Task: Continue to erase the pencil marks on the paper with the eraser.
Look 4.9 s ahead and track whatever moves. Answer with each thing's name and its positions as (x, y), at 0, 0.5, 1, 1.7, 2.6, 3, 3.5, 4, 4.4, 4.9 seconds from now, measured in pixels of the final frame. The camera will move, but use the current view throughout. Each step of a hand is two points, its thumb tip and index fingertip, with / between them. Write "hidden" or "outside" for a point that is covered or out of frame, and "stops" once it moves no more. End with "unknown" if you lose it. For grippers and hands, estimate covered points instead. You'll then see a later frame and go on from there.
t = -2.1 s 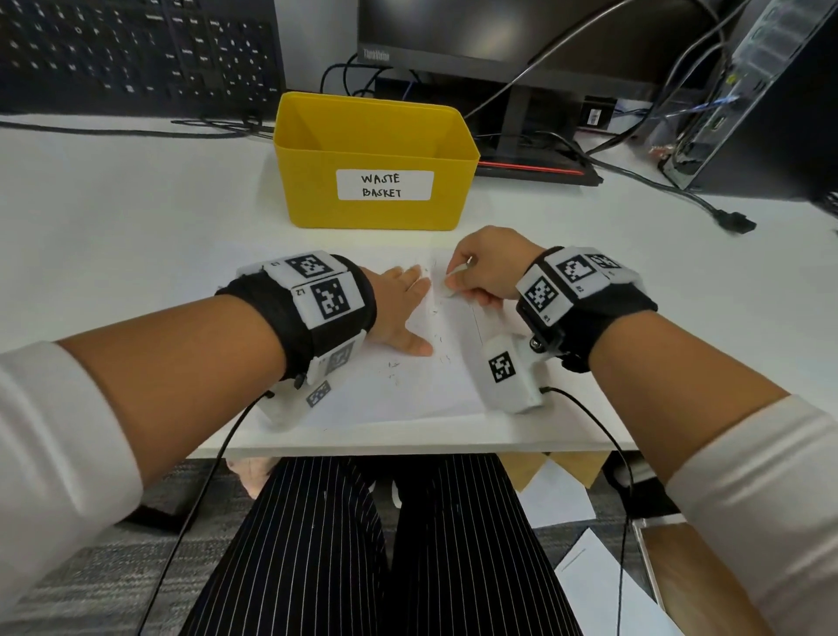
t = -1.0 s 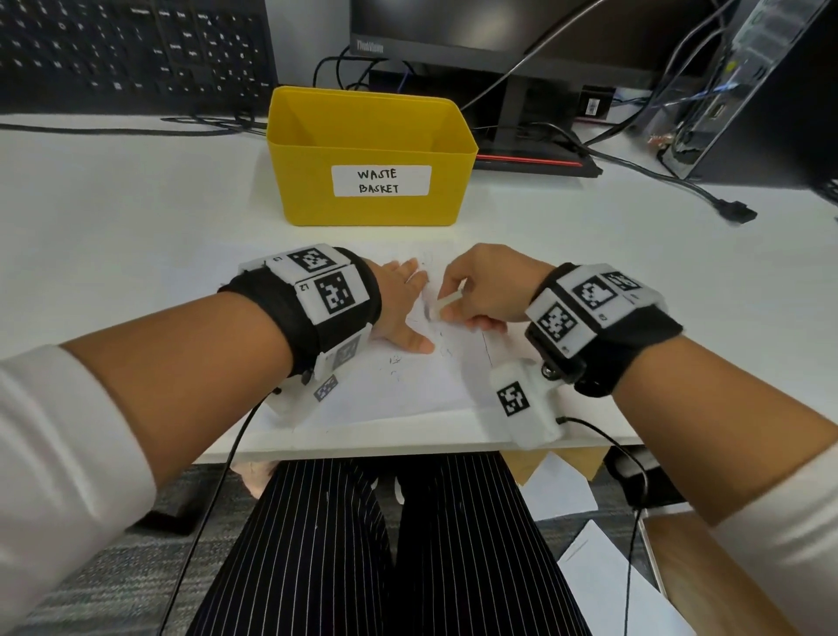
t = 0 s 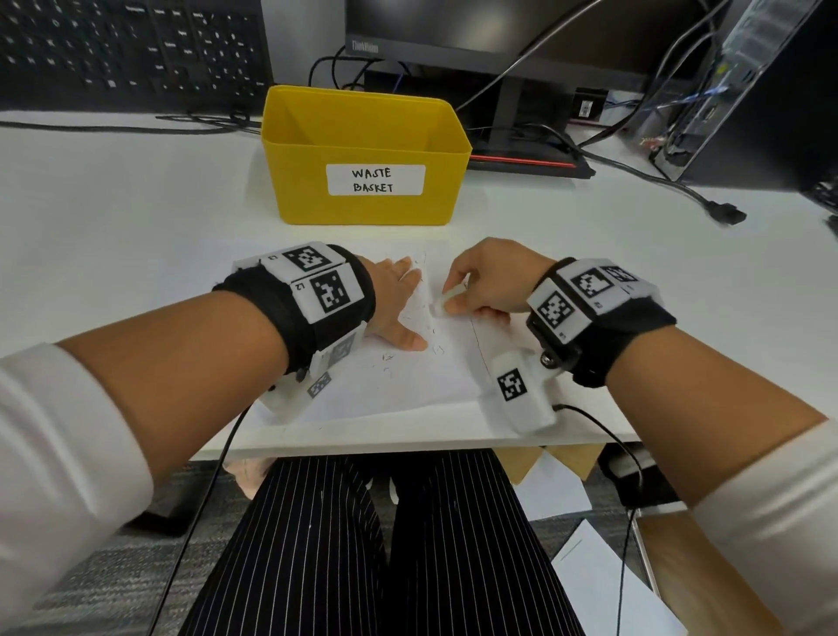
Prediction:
small white eraser: (446, 298) (445, 273) (449, 290) (424, 250) (422, 256) (416, 297) (409, 308) (412, 293) (410, 282) (392, 250)
left hand: (425, 343)/(413, 264) (423, 345)/(415, 267) (423, 342)/(393, 252) (420, 344)/(395, 254) (410, 335)/(399, 261) (409, 341)/(400, 264) (409, 340)/(397, 261) (408, 336)/(393, 253) (403, 343)/(387, 252) (398, 327)/(377, 254)
right hand: (440, 305)/(449, 299) (440, 286)/(439, 279) (444, 304)/(448, 299) (418, 262)/(424, 262) (416, 266)/(416, 263) (415, 305)/(411, 304) (412, 315)/(410, 316) (412, 297)/(411, 296) (407, 272)/(410, 279) (393, 247)/(394, 253)

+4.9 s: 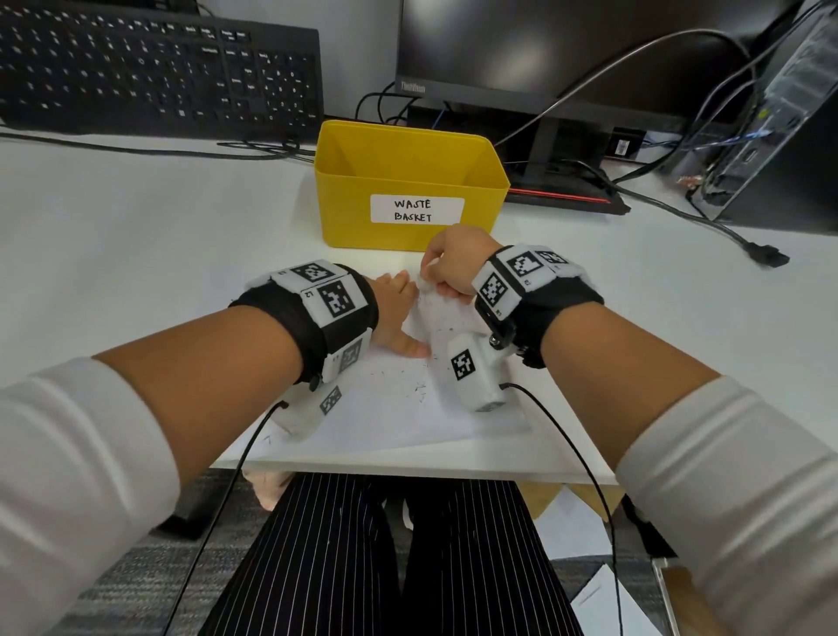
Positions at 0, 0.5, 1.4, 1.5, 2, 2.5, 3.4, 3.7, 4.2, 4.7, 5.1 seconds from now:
small white eraser: (427, 277) (439, 312) (434, 311) (427, 293) (435, 283) (441, 285) (423, 288) (427, 283) (428, 297) (436, 288) (440, 307)
right hand: (428, 275)/(428, 279) (436, 307)/(435, 305) (430, 309)/(428, 308) (425, 288)/(423, 291) (436, 269)/(429, 271) (446, 281)/(443, 285) (425, 286)/(428, 284) (426, 280)/(431, 281) (428, 296)/(431, 297) (431, 281)/(430, 284) (437, 301)/(438, 306)

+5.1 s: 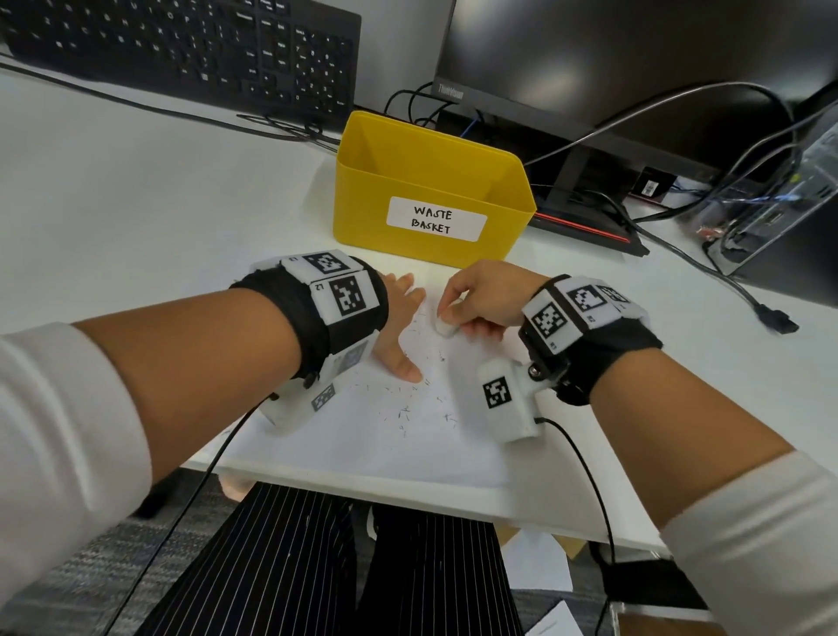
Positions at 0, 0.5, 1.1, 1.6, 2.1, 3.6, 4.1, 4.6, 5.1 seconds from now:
small white eraser: (445, 325) (451, 323) (454, 298) (450, 295) (459, 293) (452, 309) (451, 320) (457, 315) (467, 302)
left hand: (417, 377)/(419, 284) (413, 378)/(422, 284) (413, 379)/(433, 288) stops
right hand: (443, 318)/(443, 323) (451, 314)/(451, 316) (454, 287)/(454, 291) (452, 278)/(451, 288) (460, 280)/(458, 291) (453, 302)/(458, 306) (456, 317)/(459, 321) (463, 311)/(462, 312) (462, 295)/(466, 301)

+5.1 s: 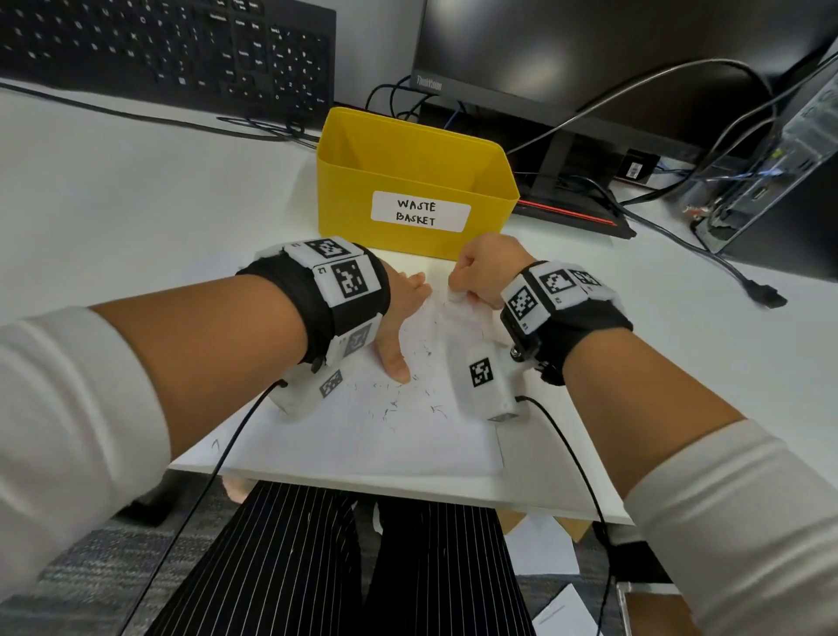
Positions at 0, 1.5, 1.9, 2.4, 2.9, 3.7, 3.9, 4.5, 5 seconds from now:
small white eraser: (456, 292) (461, 303) (457, 295) (464, 293) (463, 298) (461, 321) (451, 291) (455, 298) (466, 309)
left hand: (404, 374)/(426, 276) (400, 375)/(437, 281) (401, 376)/(437, 283) (400, 376)/(445, 285) (397, 374)/(441, 283) (414, 347)/(426, 277) (398, 372)/(442, 284) (408, 352)/(431, 275) (399, 379)/(440, 284)
right hand: (451, 286)/(454, 292) (459, 291)/(460, 297) (450, 294)/(455, 291) (459, 295)/(460, 285) (460, 301)/(460, 288) (460, 327)/(455, 314) (445, 295)/(452, 283) (452, 302)/(453, 286) (458, 310)/(462, 302)

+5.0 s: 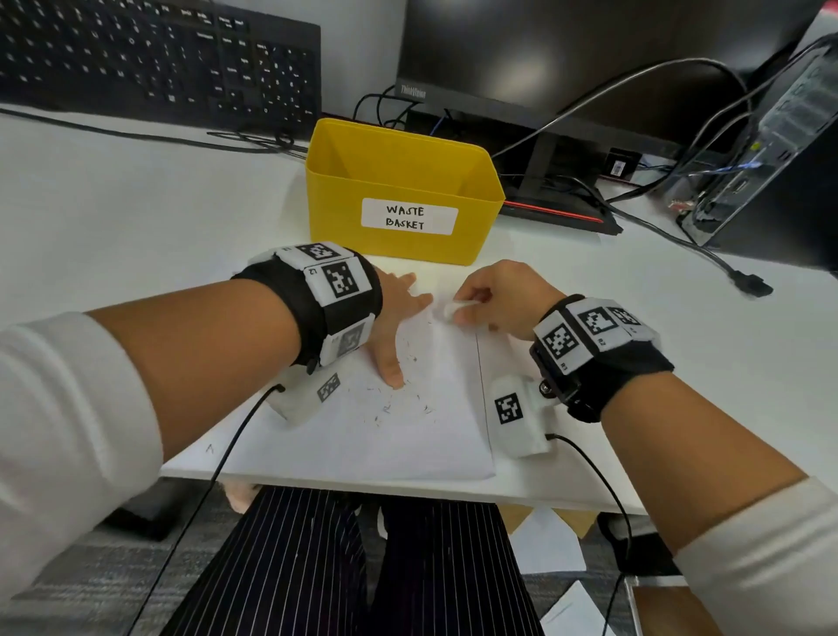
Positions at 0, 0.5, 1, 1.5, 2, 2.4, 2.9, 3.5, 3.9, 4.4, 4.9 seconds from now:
small white eraser: (457, 309) (451, 304) (453, 281) (453, 293) (445, 294) (436, 302) (437, 292) (432, 292) (435, 303) stops
left hand: (394, 381)/(431, 287) (412, 412)/(447, 330) (413, 412)/(451, 333) (410, 413)/(449, 333) (412, 412)/(448, 333) (416, 406)/(447, 329) (413, 405)/(446, 311) (412, 403)/(451, 311) (412, 403)/(451, 310) (408, 404)/(449, 312) (388, 396)/(421, 338)
right hand: (450, 311)/(453, 303) (449, 305)/(448, 294) (446, 282)/(444, 275) (445, 292)/(447, 284) (438, 296)/(444, 288) (432, 304)/(438, 293) (436, 283)/(437, 281) (426, 280)/(430, 280) (427, 293)/(433, 292) stops

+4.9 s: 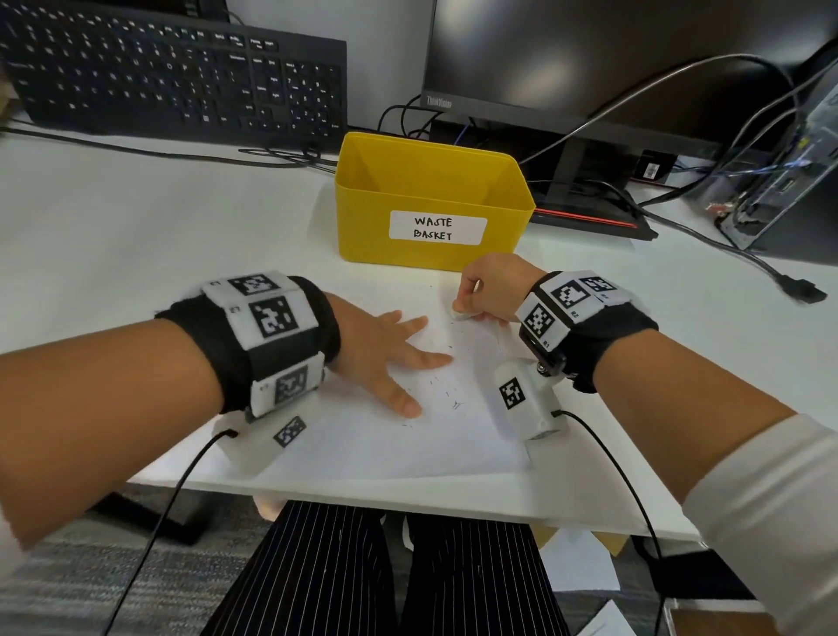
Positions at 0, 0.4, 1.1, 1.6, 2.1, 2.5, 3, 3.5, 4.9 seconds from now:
small white eraser: (461, 312) (455, 315) (481, 349) (483, 342) (482, 336) (505, 368) (494, 360) (487, 361) (506, 383)
white paper sheet with pencil marks: (367, 375) (365, 373) (372, 387) (363, 381) (367, 382) (367, 385) (365, 384) (361, 403) (365, 403)
left hand: (419, 411)/(451, 350) (421, 384)/(433, 308) (352, 354)/(352, 292) (377, 328)/(387, 318) (433, 411)/(452, 334) (435, 414)/(453, 335) (434, 416)/(452, 338) (435, 424)/(469, 334) (434, 427)/(472, 338)
right hand: (453, 302)/(462, 305) (445, 304)/(457, 299) (472, 344)/(484, 344) (478, 334)/(491, 342) (490, 329)/(493, 334) (506, 361)/(506, 363) (494, 349)/(494, 354) (484, 362)/(490, 362) (501, 372)/(497, 372)

